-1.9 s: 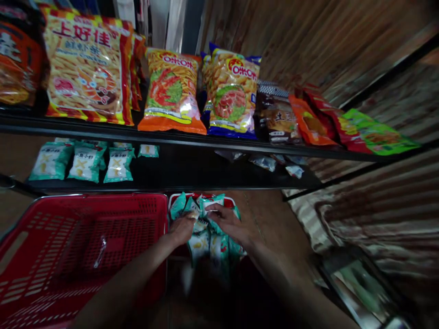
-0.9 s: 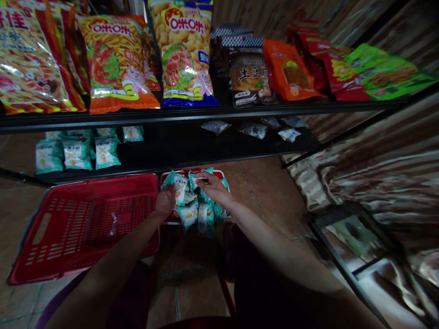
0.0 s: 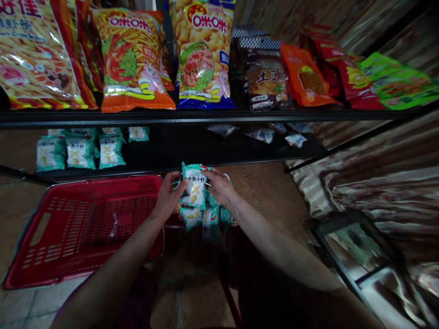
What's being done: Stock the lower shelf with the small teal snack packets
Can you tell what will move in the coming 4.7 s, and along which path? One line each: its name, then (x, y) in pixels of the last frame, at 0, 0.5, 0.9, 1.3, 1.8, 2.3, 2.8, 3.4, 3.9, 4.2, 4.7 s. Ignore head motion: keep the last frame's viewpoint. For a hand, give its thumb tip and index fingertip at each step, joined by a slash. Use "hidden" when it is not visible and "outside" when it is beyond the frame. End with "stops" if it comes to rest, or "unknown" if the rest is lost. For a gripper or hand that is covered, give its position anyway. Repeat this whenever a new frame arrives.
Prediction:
small teal snack packet: (194, 186) (187, 193) (188, 193) (186, 194) (179, 186) (173, 177) (177, 174) (170, 178) (173, 177) (172, 176) (171, 174)
left hand: (186, 181)/(184, 178) (181, 180)/(178, 178) (177, 177)/(176, 179) (174, 178)/(173, 179) (162, 172)/(160, 173) (153, 170)/(152, 170) (166, 169)/(167, 170) (166, 170)/(165, 167) (176, 177)/(173, 171) stops
right hand: (200, 172)/(205, 173) (191, 172)/(193, 174) (191, 173)/(192, 173) (190, 172)/(191, 173) (187, 177)/(182, 176) (184, 191)/(191, 187) (183, 189)/(190, 188) (177, 193)/(187, 193) (178, 191)/(189, 193) (181, 189)/(188, 193) (188, 182)/(192, 184)

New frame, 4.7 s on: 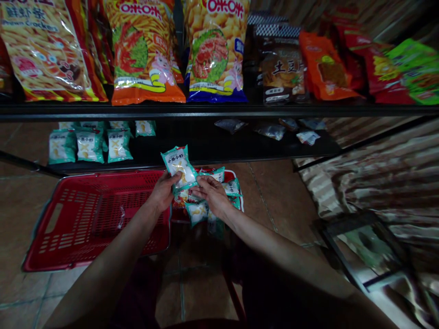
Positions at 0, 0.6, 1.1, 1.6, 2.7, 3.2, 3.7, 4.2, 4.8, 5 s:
small teal snack packet: (180, 169) (187, 165) (188, 167) (188, 166) (192, 182) (199, 189) (183, 176) (180, 174) (185, 170) (189, 167)
left hand: (184, 173)/(181, 165) (185, 173)/(179, 168) (183, 169)/(180, 166) (175, 165)/(170, 167) (184, 171)/(184, 171) (190, 174)/(189, 176) (167, 164)/(163, 169) (162, 166)/(160, 170) (169, 164)/(171, 168) (182, 173)/(181, 171)
right hand: (197, 178)/(201, 180) (196, 181)/(200, 177) (202, 180)/(199, 173) (200, 184)/(194, 179) (205, 164)/(205, 163) (207, 163)/(208, 165) (202, 170)/(200, 174) (195, 182)/(203, 182) (196, 181)/(206, 180) (198, 178)/(208, 178)

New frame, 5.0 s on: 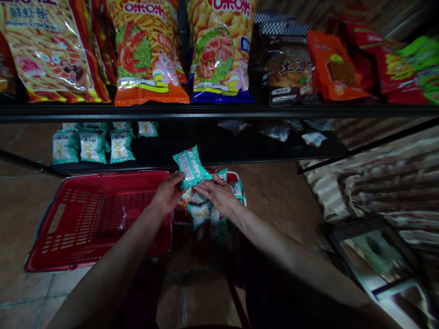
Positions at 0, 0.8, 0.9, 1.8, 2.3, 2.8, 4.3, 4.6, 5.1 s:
small teal snack packet: (191, 168) (199, 171) (200, 171) (199, 170) (195, 166) (195, 168) (178, 179) stops
left hand: (185, 174)/(183, 172) (196, 187)/(192, 175) (197, 187)/(193, 175) (196, 187)/(194, 173) (200, 192)/(197, 174) (206, 200)/(205, 180) (166, 166)/(163, 168) (164, 166)/(162, 169) (169, 169)/(174, 169)
right hand: (201, 179)/(211, 180) (209, 168)/(207, 168) (209, 168)/(208, 168) (212, 170)/(209, 168) (208, 166)/(199, 163) (201, 171)/(198, 167) (191, 187)/(191, 179) (188, 190)/(189, 184) (187, 190)/(189, 186)

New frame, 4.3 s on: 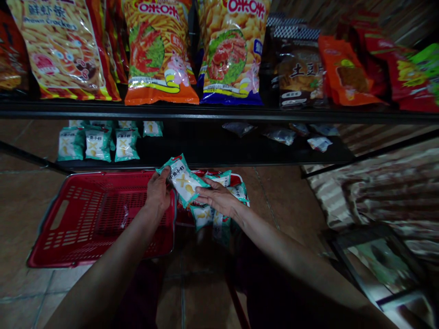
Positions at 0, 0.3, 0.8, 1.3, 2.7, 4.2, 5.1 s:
small teal snack packet: (183, 180) (182, 181) (184, 183) (187, 172) (152, 137) stops
left hand: (172, 166)/(169, 169) (169, 167)/(168, 170) (174, 170)/(178, 169) (187, 177)/(185, 172) (150, 144)/(143, 136) stops
right hand: (197, 189)/(197, 181) (193, 191)/(194, 185) (193, 192)/(194, 187) (194, 185)/(196, 178) (157, 144)/(158, 144) (161, 146)/(160, 142) (163, 134)/(160, 134)

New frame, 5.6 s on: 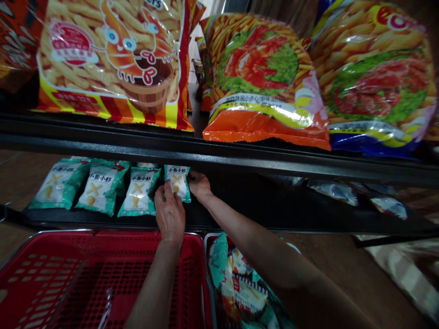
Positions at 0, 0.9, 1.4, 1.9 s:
left hand: (175, 194)/(170, 181) (181, 201)/(177, 185) (185, 202)/(181, 184) (180, 203)/(177, 185)

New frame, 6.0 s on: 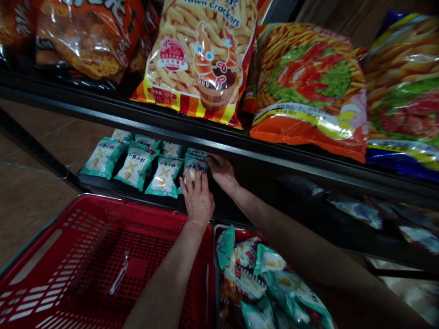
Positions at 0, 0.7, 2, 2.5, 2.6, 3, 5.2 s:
left hand: (207, 191)/(206, 172) (198, 180)/(191, 165) (163, 178)/(161, 168) (166, 178)/(165, 167) (166, 177)/(165, 166) (167, 176)/(166, 166) (176, 177)/(165, 163)
right hand: (209, 158)/(205, 156) (205, 163)/(209, 158) (163, 177)/(164, 168) unknown

